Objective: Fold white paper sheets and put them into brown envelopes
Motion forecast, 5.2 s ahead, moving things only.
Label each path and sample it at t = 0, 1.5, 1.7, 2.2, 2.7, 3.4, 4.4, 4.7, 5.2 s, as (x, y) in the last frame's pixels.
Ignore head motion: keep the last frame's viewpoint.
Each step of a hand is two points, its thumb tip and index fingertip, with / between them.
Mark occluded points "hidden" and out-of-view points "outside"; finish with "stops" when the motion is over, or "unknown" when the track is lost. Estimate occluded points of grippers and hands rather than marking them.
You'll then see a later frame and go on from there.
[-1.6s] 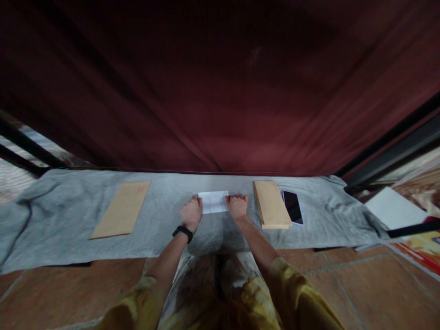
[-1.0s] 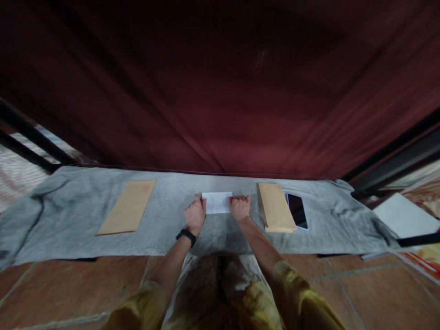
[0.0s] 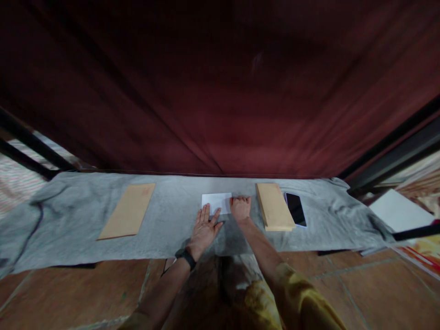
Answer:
folded white paper: (217, 204) (218, 203) (218, 204) (217, 203) (217, 203) (218, 198) (221, 216) (224, 211) (222, 211)
left hand: (220, 224)/(219, 210) (214, 213)/(208, 202) (212, 213)/(206, 201) (217, 218)/(222, 210) (223, 213)/(227, 207) (214, 203)/(212, 201) (210, 215)/(206, 213) (211, 214)/(214, 206) (229, 245)/(230, 230)
right hand: (232, 199)/(234, 203) (225, 213)/(227, 202) (228, 212)/(230, 202) (233, 212)/(234, 202) (235, 211)/(232, 204) (236, 210)/(228, 210) (235, 217)/(235, 219) (233, 217)/(235, 219) (238, 223)/(235, 216)

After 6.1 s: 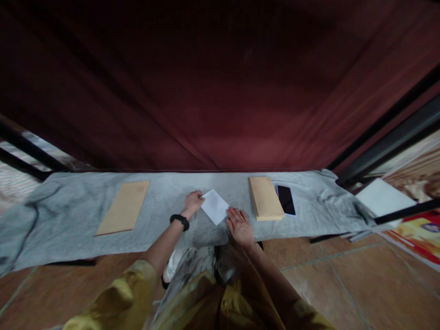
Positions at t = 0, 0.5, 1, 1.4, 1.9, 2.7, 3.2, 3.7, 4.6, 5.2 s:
folded white paper: (214, 206) (211, 199) (217, 210) (217, 209) (216, 210) (216, 210) (216, 210) (216, 209) (215, 208) (214, 218)
left hand: (204, 199)/(202, 197) (204, 206)/(198, 207) (206, 217)/(202, 217) (214, 220)/(213, 210) (212, 221)/(208, 207) (224, 235)/(224, 221) (223, 238)/(222, 222) (213, 238)/(213, 223) (211, 232)/(212, 219) (206, 210)/(206, 215)
right hand: (228, 222)/(225, 211) (219, 217)/(217, 205) (215, 225)/(212, 215) (216, 226)/(213, 217) (221, 227)/(222, 213) (229, 227)/(228, 214) (227, 229)/(223, 219) (234, 225)/(230, 217) (231, 206)/(229, 208) (224, 205)/(225, 206)

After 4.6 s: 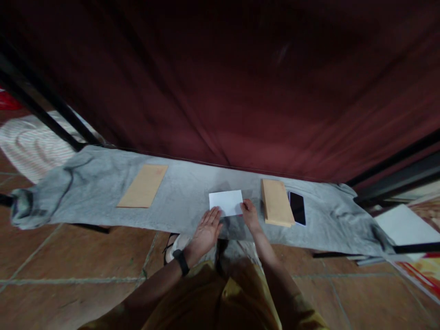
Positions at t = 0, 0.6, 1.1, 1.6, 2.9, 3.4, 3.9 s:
folded white paper: (226, 203) (225, 211) (226, 207) (219, 205) (237, 206) (241, 205) (242, 205)
single brown envelope: (144, 186) (144, 186) (144, 186) (144, 186) (144, 186) (150, 185) (158, 184)
left hand: (220, 225)/(222, 212) (217, 202)/(217, 208) (219, 199)/(218, 202) (211, 193)/(210, 196) (181, 189)/(178, 188) unknown
right hand: (242, 203)/(239, 205) (236, 201)/(236, 202) (234, 209)/(233, 213) (239, 218)/(235, 204) (247, 212)/(247, 213) (252, 212)/(255, 204) (254, 214)/(259, 203)

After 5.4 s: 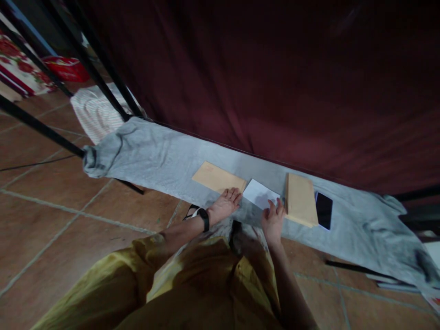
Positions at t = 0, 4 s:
single brown envelope: (219, 182) (226, 187)
left hand: (236, 206)/(241, 196) (230, 205)/(245, 187)
right hand: (266, 210)/(266, 201) (234, 187)/(245, 177)

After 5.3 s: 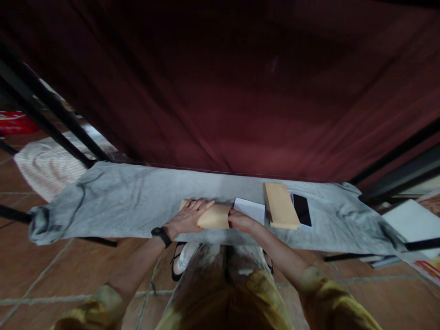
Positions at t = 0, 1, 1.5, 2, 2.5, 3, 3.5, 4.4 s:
left hand: (202, 227)/(213, 203) (212, 226)/(221, 199) (207, 223)/(215, 196) (206, 225)/(215, 199) (206, 226)/(215, 199) (205, 225)/(214, 198) (205, 225)/(213, 199) (211, 223)/(220, 197)
right hand: (220, 216)/(217, 215) (226, 223)/(222, 221) (251, 219)/(251, 209) (249, 209)/(248, 199) (248, 203)/(242, 200) (250, 222)/(260, 215) (252, 220)/(261, 214) (257, 219)/(254, 222)

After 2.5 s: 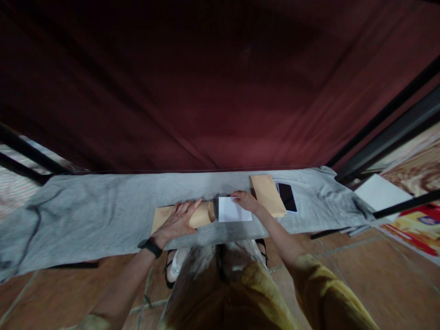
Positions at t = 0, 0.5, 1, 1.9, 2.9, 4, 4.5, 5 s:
folded white paper: (235, 209) (233, 210) (232, 210) (232, 211) hidden (231, 217) (231, 220) hidden
single brown envelope: (183, 218) (183, 216) (182, 218) (187, 213) (194, 216) (202, 216) (203, 217) (206, 218)
left hand: (194, 229)/(200, 200) (193, 229)/(199, 199) (193, 229)/(199, 200) (199, 226)/(206, 198) (203, 234)/(211, 203) (196, 211)/(189, 198) (181, 214)/(178, 207) (183, 215)/(181, 208)
right hand: (235, 200)/(230, 197) (240, 217)/(248, 209) (241, 215)/(250, 208) (245, 214)/(243, 217) unknown

